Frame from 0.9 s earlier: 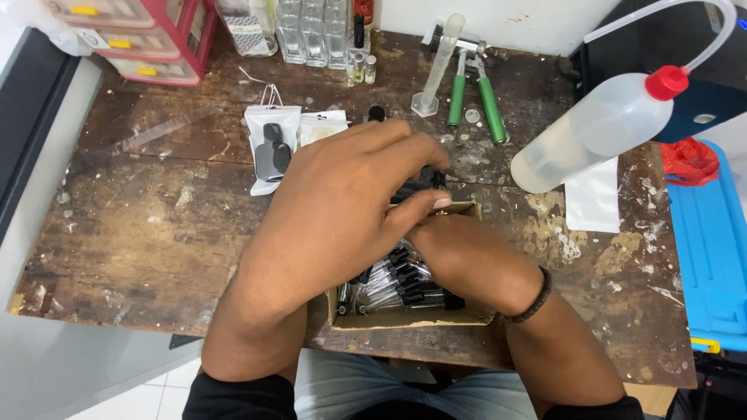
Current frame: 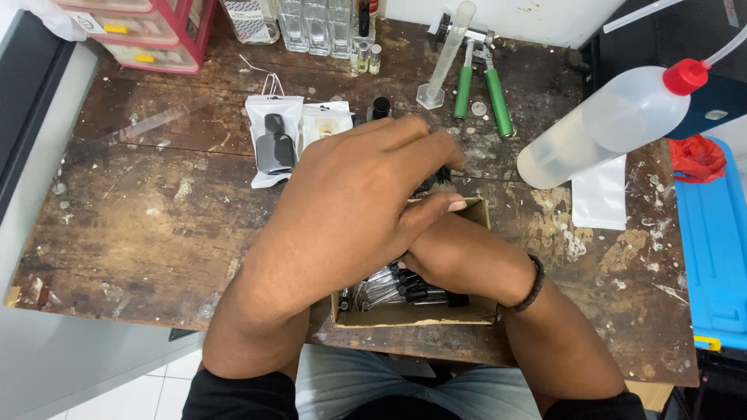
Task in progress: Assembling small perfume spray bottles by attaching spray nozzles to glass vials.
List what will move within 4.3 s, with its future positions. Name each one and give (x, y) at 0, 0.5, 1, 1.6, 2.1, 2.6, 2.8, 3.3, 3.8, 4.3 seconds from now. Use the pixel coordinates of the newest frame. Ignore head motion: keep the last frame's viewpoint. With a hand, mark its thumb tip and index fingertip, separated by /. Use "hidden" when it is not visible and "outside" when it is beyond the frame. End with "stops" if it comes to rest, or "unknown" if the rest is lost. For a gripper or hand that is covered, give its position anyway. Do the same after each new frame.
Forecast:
small clear glass vials: hidden hidden hidden hidden hidden hidden hidden (450, 244) (489, 196) (519, 133)
left hand: (454, 196)/(444, 170) (459, 196)/(452, 162) (457, 197)/(450, 163) (464, 206)/(460, 175) (466, 219)/(456, 179) (462, 222)/(455, 184) (454, 221)/(447, 182) (425, 242)/(453, 220) (471, 217)/(459, 203) (497, 149)/(507, 107)
right hand: (399, 253)/(405, 254) (403, 234)/(428, 264) (456, 226)/(437, 222) (427, 243)/(422, 240) (425, 238)/(419, 242) (424, 238)/(434, 251) (456, 253)/(471, 265) (463, 252)/(449, 225) (546, 183)/(539, 160) (503, 159)/(593, 129)

